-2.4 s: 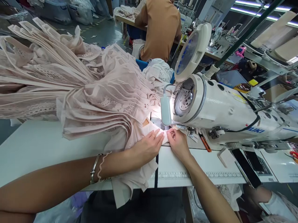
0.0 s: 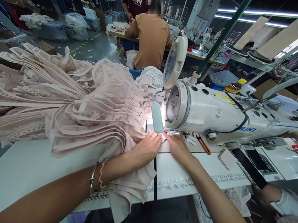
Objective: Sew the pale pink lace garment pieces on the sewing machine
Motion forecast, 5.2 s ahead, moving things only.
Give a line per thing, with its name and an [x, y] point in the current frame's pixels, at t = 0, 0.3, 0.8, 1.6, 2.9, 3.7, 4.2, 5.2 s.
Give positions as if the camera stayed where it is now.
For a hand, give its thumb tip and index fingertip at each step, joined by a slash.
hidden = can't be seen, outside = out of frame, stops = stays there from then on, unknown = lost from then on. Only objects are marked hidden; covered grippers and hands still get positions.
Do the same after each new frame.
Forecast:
pale pink lace garment piece: [139, 137] [139, 137] [141, 128] [144, 126] [144, 130] stops
left hand: [157, 143]/[161, 139] [155, 142]/[160, 139] [150, 137]/[152, 141] [151, 138]/[156, 139] [154, 142]/[153, 148] stops
right hand: [171, 140]/[161, 135] [173, 140]/[162, 135] [171, 142]/[160, 137] [173, 139]/[163, 137] [165, 141]/[165, 146] [172, 145]/[162, 145] stops

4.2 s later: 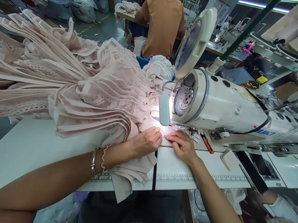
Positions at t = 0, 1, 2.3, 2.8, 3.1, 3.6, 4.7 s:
pale pink lace garment piece: [148, 124] [148, 123] [152, 117] [150, 113] [152, 109] [154, 111] [149, 110]
left hand: [158, 135]/[157, 142] [158, 135]/[156, 142] [157, 135]/[156, 135] [161, 133]/[160, 129] [161, 134]/[162, 122] [156, 127]/[157, 130] [160, 127]/[159, 128]
right hand: [175, 140]/[164, 138] [176, 140]/[164, 139] [173, 138]/[162, 134] [173, 137]/[162, 128] [175, 137]/[164, 127] [175, 132]/[168, 126] [175, 136]/[164, 127]

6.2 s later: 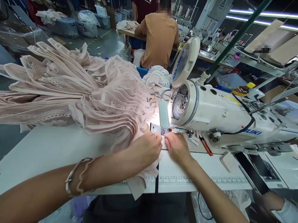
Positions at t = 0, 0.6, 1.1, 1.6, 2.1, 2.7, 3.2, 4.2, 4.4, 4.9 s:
pale pink lace garment piece: [145, 131] [154, 153] [146, 132] [150, 131] [148, 134] [152, 135] [151, 134] [145, 135] [145, 135] [145, 133]
small pale fabric label: hidden hidden [223, 160] [212, 160] [174, 144] [168, 141] [167, 140] [167, 138] [167, 138] [167, 136]
left hand: [150, 143]/[149, 148] [144, 154]/[145, 152] [144, 148]/[157, 141] [157, 141]/[161, 140] [154, 146]/[162, 141] [157, 144]/[165, 140] [158, 146]/[165, 142] [161, 144]/[166, 139] [160, 143]/[166, 138] [159, 142]/[165, 137]
right hand: [164, 141]/[161, 139] [167, 152]/[163, 162] [217, 156]/[221, 160] [209, 152]/[205, 153] [173, 139]/[175, 145] [169, 135]/[169, 138] [169, 136]/[167, 139] [176, 140]/[163, 132] stops

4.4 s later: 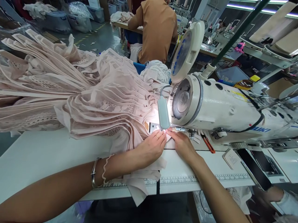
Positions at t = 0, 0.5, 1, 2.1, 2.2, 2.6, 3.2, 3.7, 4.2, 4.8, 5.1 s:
pale pink lace garment piece: [144, 134] [145, 132] [144, 131] [150, 120] [150, 119] [151, 123] [151, 120] [151, 118] [153, 114] stops
left hand: [161, 143]/[167, 137] [160, 141]/[165, 136] [159, 141]/[165, 135] [156, 133]/[160, 134] [157, 134]/[162, 135] [158, 134]/[157, 138] [157, 140]/[158, 139] [156, 136]/[158, 137] [160, 136]/[160, 132] [154, 130]/[155, 135] [153, 130]/[156, 133]
right hand: [177, 137]/[164, 129] [176, 137]/[164, 131] [175, 137]/[164, 131] [178, 137]/[167, 134] [179, 136]/[168, 134] [177, 137]/[167, 137] [173, 141]/[163, 141] [174, 140]/[163, 138] [174, 138]/[164, 131] [175, 136]/[166, 128] [176, 133]/[169, 129]

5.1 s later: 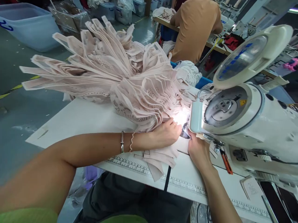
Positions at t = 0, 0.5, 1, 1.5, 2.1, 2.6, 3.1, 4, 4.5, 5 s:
pale pink lace garment piece: [178, 116] [178, 114] [177, 113] [178, 112] [177, 112] [174, 111] [175, 107] hidden hidden hidden
pale pink lace garment piece: hidden hidden hidden hidden hidden [162, 148] [165, 148] [169, 127] [165, 128] [168, 128]
small pale fabric label: hidden hidden hidden hidden hidden hidden [265, 194] [265, 192] [205, 148] [190, 141]
left hand: [173, 130]/[173, 133] [174, 127]/[178, 132] [174, 126]/[179, 129] [175, 126]/[180, 128] [174, 126]/[180, 127] [166, 123]/[168, 124] [155, 143]/[151, 145] [172, 140]/[173, 142] [173, 143]/[179, 140] [172, 139]/[177, 139]
right hand: [193, 139]/[186, 133] [192, 143]/[182, 133] [191, 143]/[182, 133] [191, 143]/[182, 133] [191, 143]/[182, 132] [190, 139]/[184, 135] [186, 156]/[183, 161] [256, 187]/[251, 187] [198, 139]/[197, 138] [187, 141]/[186, 142]

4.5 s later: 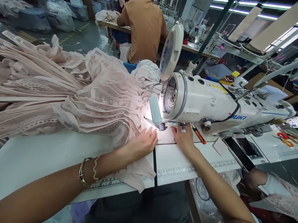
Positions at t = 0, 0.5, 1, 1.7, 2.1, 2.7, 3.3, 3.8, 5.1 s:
pale pink lace garment piece: [142, 129] [145, 127] [147, 129] [141, 132] [140, 132] [140, 131] [139, 129] [139, 129] [146, 123]
small pale fabric label: [172, 133] [156, 133] [156, 134] [156, 133] [159, 131] [161, 129] [161, 128] [161, 128] hidden
left hand: [151, 140]/[157, 135] [150, 136]/[155, 135] [152, 142]/[160, 136] [153, 139]/[156, 139] [155, 139]/[160, 134] [154, 137]/[160, 132] [154, 136]/[160, 131] [153, 136]/[161, 131] [153, 132]/[151, 138]
right hand: [172, 127]/[172, 126] [164, 132]/[164, 134] [164, 130]/[164, 134] [167, 134]/[158, 130] [169, 134]/[158, 128] [169, 133]/[158, 126] [169, 132]/[159, 127] [169, 132]/[158, 126] [170, 134]/[161, 135]

